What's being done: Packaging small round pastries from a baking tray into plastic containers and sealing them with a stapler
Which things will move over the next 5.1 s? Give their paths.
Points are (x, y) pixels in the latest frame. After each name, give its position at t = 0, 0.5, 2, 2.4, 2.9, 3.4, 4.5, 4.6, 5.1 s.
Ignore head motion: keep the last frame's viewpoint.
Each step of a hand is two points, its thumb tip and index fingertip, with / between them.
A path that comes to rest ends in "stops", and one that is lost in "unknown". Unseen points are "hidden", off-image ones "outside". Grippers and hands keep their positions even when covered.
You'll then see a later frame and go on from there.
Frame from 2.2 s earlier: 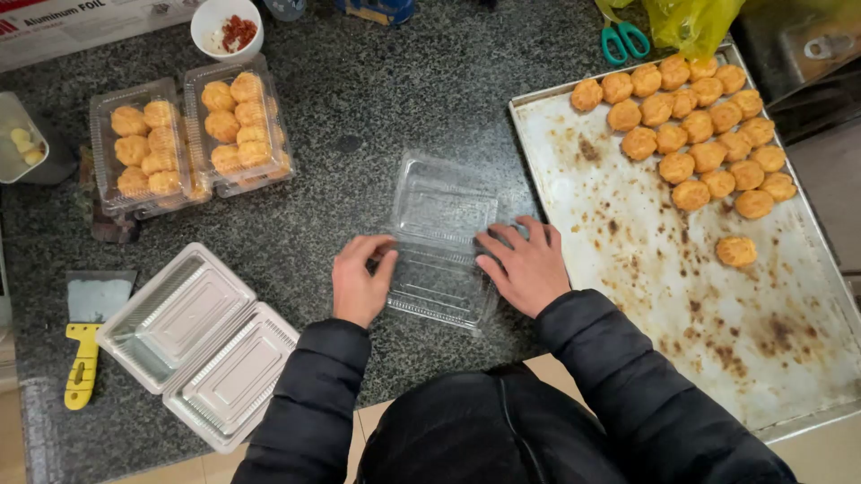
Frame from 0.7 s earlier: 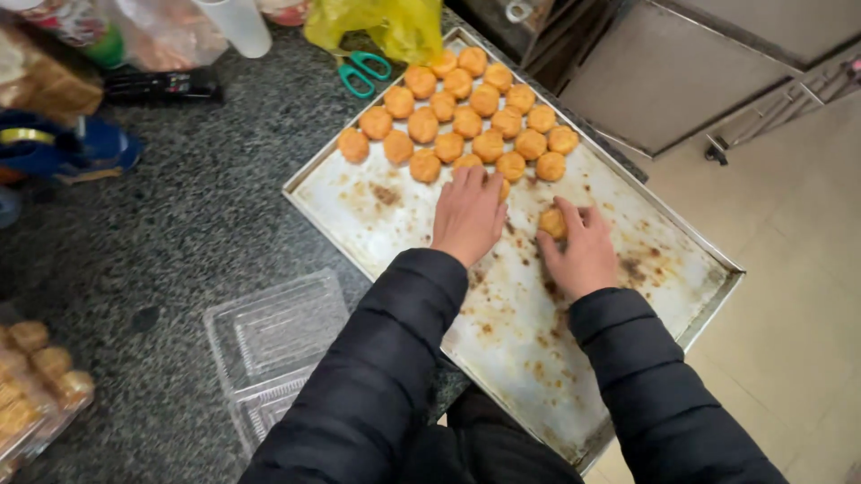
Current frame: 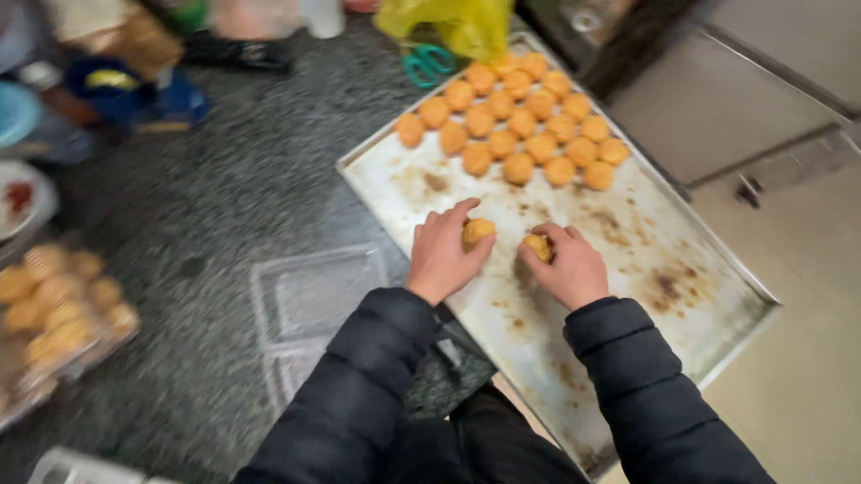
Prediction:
round golden pastry: (478, 233) (287, 317) hidden hidden (294, 326) stops
round golden pastry: (537, 247) (328, 304) hidden hidden (330, 316) stops
round golden pastry: (410, 129) (410, 129) (416, 146) (380, 174) (276, 285) (289, 289) stops
round golden pastry: (453, 137) (453, 137) (454, 145) (431, 163) (365, 300) (362, 308) stops
round golden pastry: (518, 168) (518, 168) (518, 168) (518, 168) (518, 168) (518, 168) (510, 201) (468, 209) (321, 287)
left hand: (492, 242)/(478, 205) (297, 330)/(289, 291) (419, 147)/(410, 131) (387, 182)/(375, 142) (283, 296)/(256, 274) (295, 299)/(272, 297) (267, 299)/(241, 285) (269, 309)/(246, 294) (260, 331)/(241, 313)
right hand: (521, 251)/(533, 236) (312, 321)/(316, 288) (447, 162)/(449, 129) (422, 176)/(422, 142) (347, 321)/(343, 286) (344, 337)/(345, 304) (494, 209)/(515, 194) (457, 215)/(475, 197) (303, 298)/(323, 277)

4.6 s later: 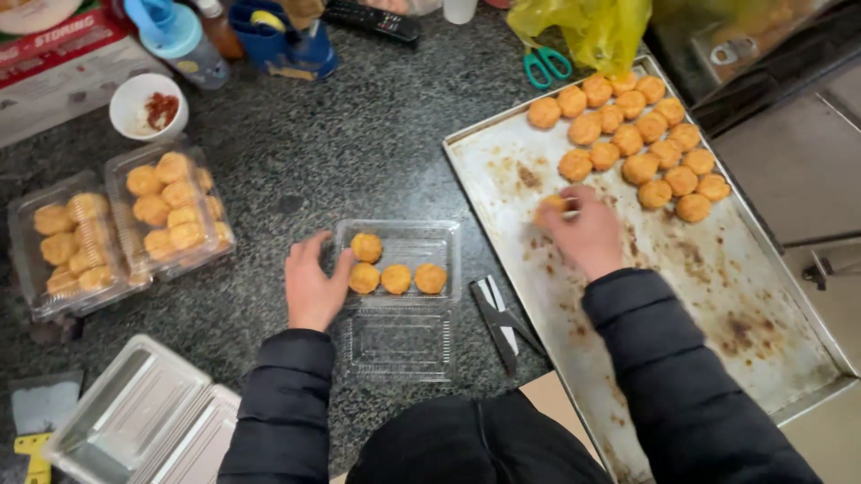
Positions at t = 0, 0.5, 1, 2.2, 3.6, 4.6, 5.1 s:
black plier stapler: (499, 320) (499, 320) (499, 320) (499, 320) (499, 320) (489, 304) (485, 296)
round golden pastry: (552, 208) (399, 247) stops
round golden pastry: (604, 155) (604, 155) (604, 155) (602, 170) (456, 250) (424, 248) (426, 250)
round golden pastry: (693, 207) (693, 207) (693, 207) (686, 208) (479, 252) (446, 250) (448, 250)
left hand: (349, 255)/(331, 236) (337, 273)/(322, 253) (354, 243)/(344, 227) (596, 195)/(616, 165) (464, 271)/(459, 227) (411, 266)/(416, 226) (389, 306)/(396, 289)
right hand: (543, 210)/(562, 198) (385, 251)/(406, 238) (411, 253)/(407, 242) (694, 212)/(715, 183) (474, 270)/(479, 232) (438, 263)/(441, 241) (470, 292)/(482, 269)

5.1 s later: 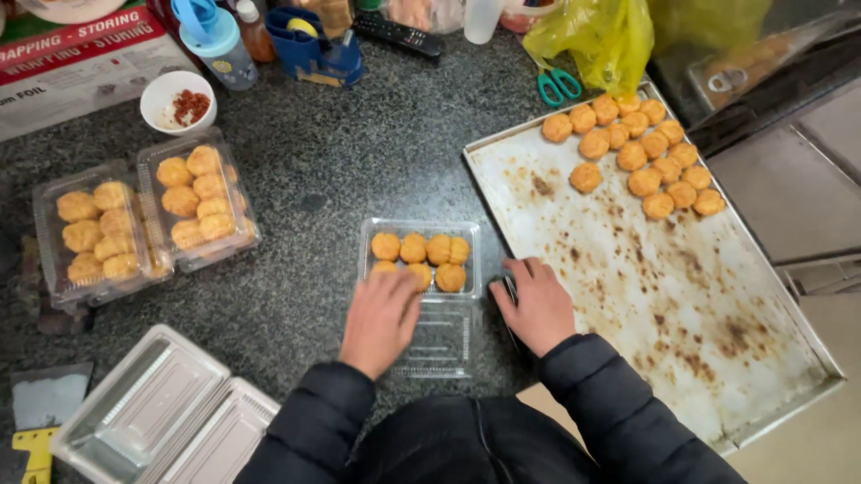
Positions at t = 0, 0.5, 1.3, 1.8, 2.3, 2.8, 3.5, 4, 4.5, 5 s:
clear plastic clamshell container: (418, 297) (416, 311) (381, 378) (401, 380) (431, 392) (414, 383) (429, 387) (442, 394) stops
black plier stapler: (509, 293) (504, 312) (527, 395) (521, 423) (508, 424) (500, 415) (496, 413) (518, 431) (494, 431) (481, 426)
left hand: (417, 300)/(424, 284) (426, 407)/(429, 395) (394, 378)/(346, 349) (419, 391)/(402, 355) (439, 410)/(434, 367) (335, 356)/(371, 330) (430, 399)/(427, 362) (445, 410)/(447, 370) stops
right hand: (493, 290)/(503, 268) (499, 333)/(523, 312) (543, 358)/(493, 379) (537, 399)/(500, 430) (531, 389)/(480, 425) (522, 380)/(471, 417) (524, 380)/(471, 413) (525, 418)/(522, 459) (505, 424)/(509, 456) (494, 425)/(505, 456)

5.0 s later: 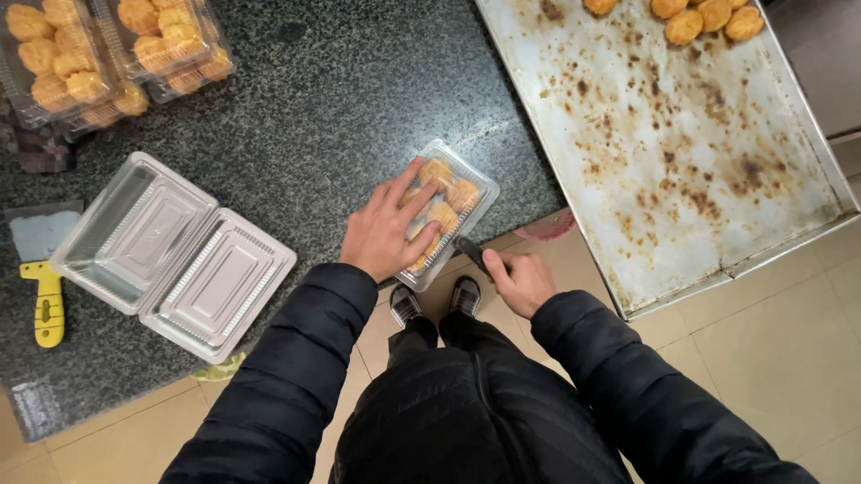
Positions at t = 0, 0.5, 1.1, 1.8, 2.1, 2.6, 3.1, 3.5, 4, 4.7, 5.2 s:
clear plastic clamshell container: (436, 215) (417, 192) (427, 184) (424, 183) (425, 182) (425, 186) (380, 205) (389, 218) (395, 241) (385, 239) (384, 237)
black plier stapler: (475, 254) (517, 255) (492, 268) (480, 259) (476, 258) (482, 267) (523, 253) (521, 265) (507, 272) (486, 263) (476, 257)
left hand: (439, 225)/(437, 183) (407, 206)/(388, 166) (454, 253)/(448, 256) (451, 250)/(452, 258) (451, 250)/(453, 258) (449, 257)/(445, 258) (320, 206)/(309, 188) (429, 194)/(426, 168) (452, 212)/(448, 216) (457, 225)/(452, 231) (457, 223)/(455, 230)
right hand: (488, 254)/(499, 287) (525, 244)/(512, 287) (504, 258)/(501, 300) (494, 253)/(495, 291) (491, 254)/(495, 289) (493, 258)/(501, 293) (540, 240)/(515, 277) (536, 249)/(513, 292) (519, 256)/(507, 302) (497, 255)/(502, 285) (490, 251)/(502, 283)

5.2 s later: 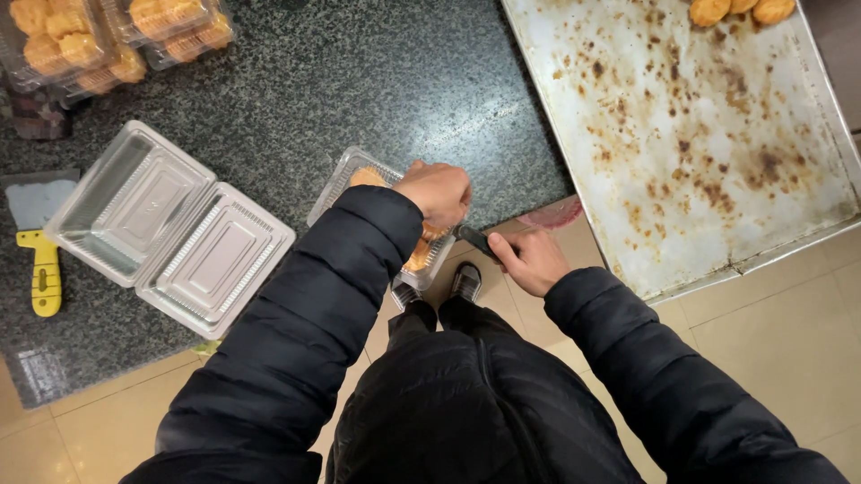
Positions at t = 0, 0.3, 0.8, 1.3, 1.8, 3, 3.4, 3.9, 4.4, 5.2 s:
clear plastic clamshell container: (386, 218) (385, 215) (386, 216) (388, 214) (371, 180) outside outside stops
black plier stapler: (479, 242) (473, 244) (511, 190) (456, 158) (472, 154) stops
left hand: (461, 206)/(459, 213) (462, 210)/(462, 212) (347, 223)/(344, 223) (379, 251)/(376, 257) (348, 207)/(337, 209) (306, 69)/(302, 69) (292, 74)/(274, 68) (286, 262)/(253, 255) (268, 283)/(261, 273) (282, 269)/(261, 263)
right hand: (493, 236)/(505, 269) (486, 241)/(498, 272) (508, 204)/(524, 191) (449, 174)/(457, 166) (410, 184)/(419, 173) outside outside (288, 51)/(296, 55) (305, 202)/(310, 196) (303, 240)/(306, 240)

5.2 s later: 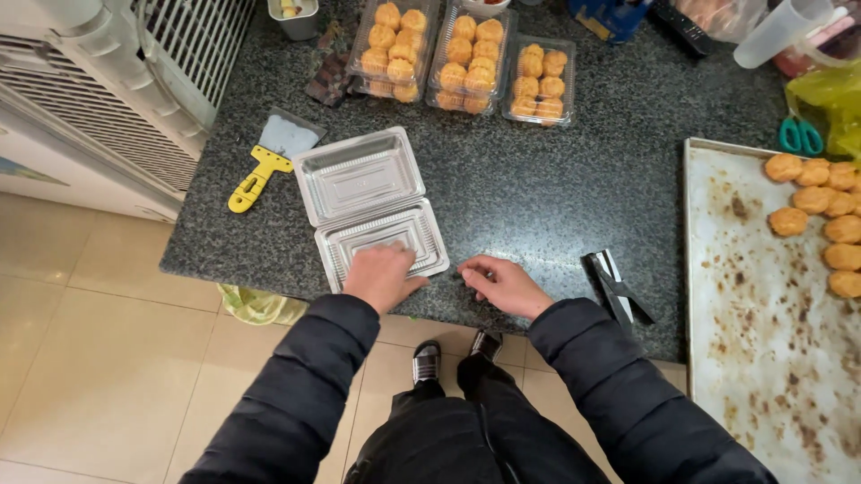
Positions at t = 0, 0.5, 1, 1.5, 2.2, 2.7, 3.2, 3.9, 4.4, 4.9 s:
clear plastic clamshell container: hidden hidden (369, 212) (353, 181) (538, 229) (573, 227) (581, 219) stops
black plier stapler: (613, 288) (613, 288) (613, 288) (613, 288) (620, 285) (645, 301) (645, 301) (645, 301) (645, 301) hidden
round golden pastry: (788, 222) (788, 222) (788, 222) (788, 222) (788, 222) (788, 222) (788, 222) (769, 246) (725, 214) (557, 194)
round golden pastry: (845, 284) (845, 284) (845, 284) (845, 284) (845, 284) (845, 284) (850, 283) (811, 308) (745, 263) (596, 204)
left hand: (423, 283)/(408, 268) (433, 275)/(424, 272) (426, 249)/(415, 256) (359, 159)/(358, 164) (540, 306)/(540, 311) (574, 313)/(578, 303) (771, 229)/(765, 221) (779, 253)/(770, 236) (727, 227)/(746, 195) (560, 202)/(565, 186)
right hand: (467, 272)/(460, 272) (472, 278)/(468, 276) (459, 274)/(457, 268) (407, 305)/(397, 267) (606, 298)/(642, 285) (691, 287)/(722, 279) (826, 289)/outside (788, 300)/(816, 303) (734, 257)/(751, 257) (585, 208)/(593, 192)

